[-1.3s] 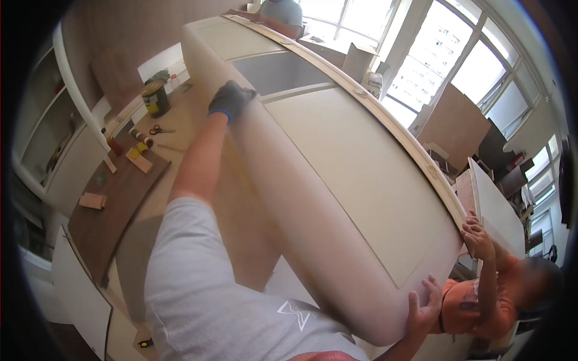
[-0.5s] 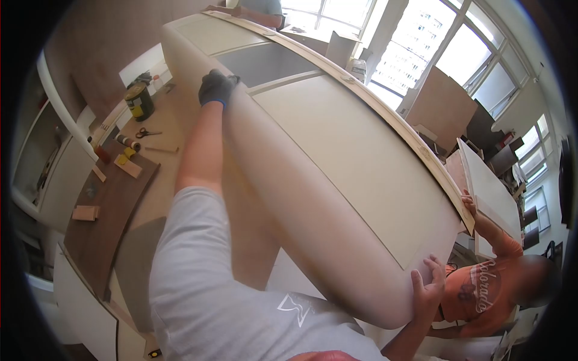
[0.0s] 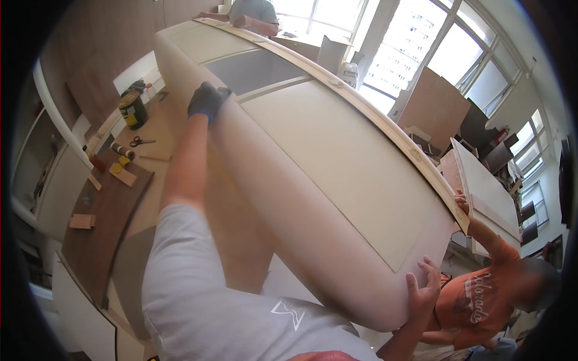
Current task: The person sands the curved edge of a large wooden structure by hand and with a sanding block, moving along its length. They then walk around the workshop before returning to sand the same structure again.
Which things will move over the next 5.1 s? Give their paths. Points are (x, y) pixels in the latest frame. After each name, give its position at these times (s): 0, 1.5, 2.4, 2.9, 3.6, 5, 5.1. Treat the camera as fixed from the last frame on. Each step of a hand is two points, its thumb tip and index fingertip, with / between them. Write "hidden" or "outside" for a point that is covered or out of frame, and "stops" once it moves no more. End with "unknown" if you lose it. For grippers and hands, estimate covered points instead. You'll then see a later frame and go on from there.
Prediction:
left hand: (226, 91)/(209, 90) (221, 87)/(206, 88) (220, 93)/(203, 102) (219, 88)/(202, 96) (218, 89)/(214, 87) (221, 92)/(221, 93) (223, 98)/(222, 98)

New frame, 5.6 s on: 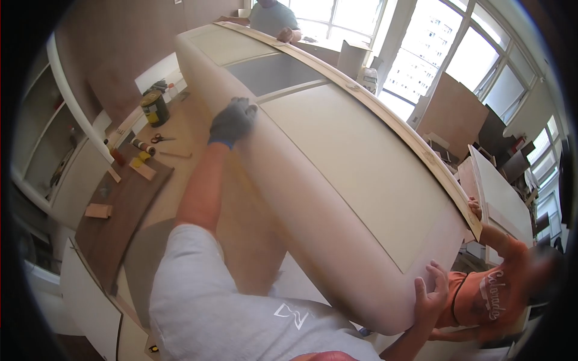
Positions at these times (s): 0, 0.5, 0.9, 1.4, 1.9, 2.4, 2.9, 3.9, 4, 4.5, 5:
small piece of sandpaper: (251, 107) (250, 102) (250, 100) (249, 96) (257, 109) (258, 114) (248, 103) (252, 101) (251, 100) (279, 135) (353, 214)
left hand: (250, 107)/(247, 101) (251, 103)/(248, 101) (249, 99)/(244, 97) (254, 98)/(247, 95) (255, 107)/(245, 105) (256, 109)/(245, 105) (249, 101)/(240, 98) (254, 103)/(253, 99) (250, 103)/(251, 97) (281, 145)/(280, 132) (353, 234)/(354, 221)
right hand: (416, 280)/(428, 268) (417, 283)/(429, 270) (417, 281)/(430, 268) (415, 281)/(428, 268) (414, 281)/(427, 269) (411, 282)/(425, 268) (410, 283)/(425, 270) (414, 282)/(428, 267) (412, 285)/(426, 270) (404, 286)/(419, 267) (396, 292)/(413, 266)

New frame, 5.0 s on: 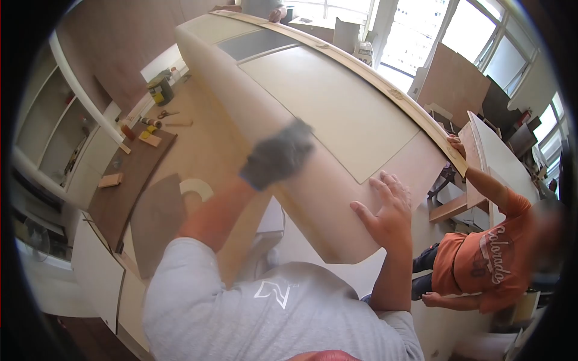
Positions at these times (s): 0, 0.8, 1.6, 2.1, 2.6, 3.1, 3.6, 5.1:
small piece of sandpaper: (304, 129) (277, 108) (269, 95) (270, 97) stops
left hand: (306, 147)/(308, 136) (278, 121)/(282, 112) (257, 109)/(272, 97) (257, 103)/(271, 100) (262, 109)/(276, 104) (263, 104)/(273, 101) (264, 107)/(275, 103) (262, 112)/(276, 103)

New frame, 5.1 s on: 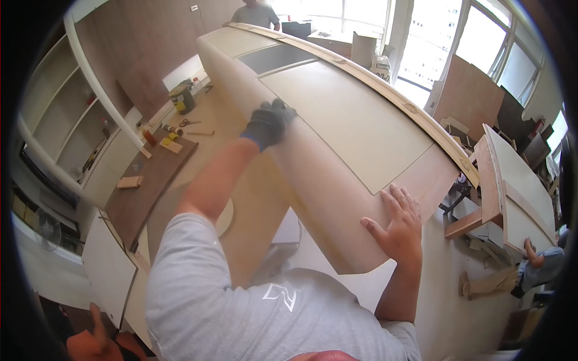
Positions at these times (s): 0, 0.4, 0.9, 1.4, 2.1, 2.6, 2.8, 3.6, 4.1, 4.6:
small piece of sandpaper: (290, 112) (308, 133) (299, 145) (279, 167) (264, 112) (257, 97) (268, 106) (260, 97) (255, 95) (248, 85)
left hand: (281, 124)/(296, 115) (291, 139)/(305, 128) (289, 158)/(302, 145) (279, 186)/(281, 168) (259, 128)/(266, 113) (252, 112)/(260, 99) (261, 121)/(269, 107) (257, 111)/(263, 98) (249, 109)/(257, 97) (244, 96)/(250, 85)
right hand: (366, 221)/(386, 194) (365, 221)/(385, 193) (354, 234)/(382, 190) (275, 147)/(288, 109) (281, 156)/(281, 116) (332, 217)/(356, 170) (330, 215)/(355, 167) (329, 219)/(355, 171) stops

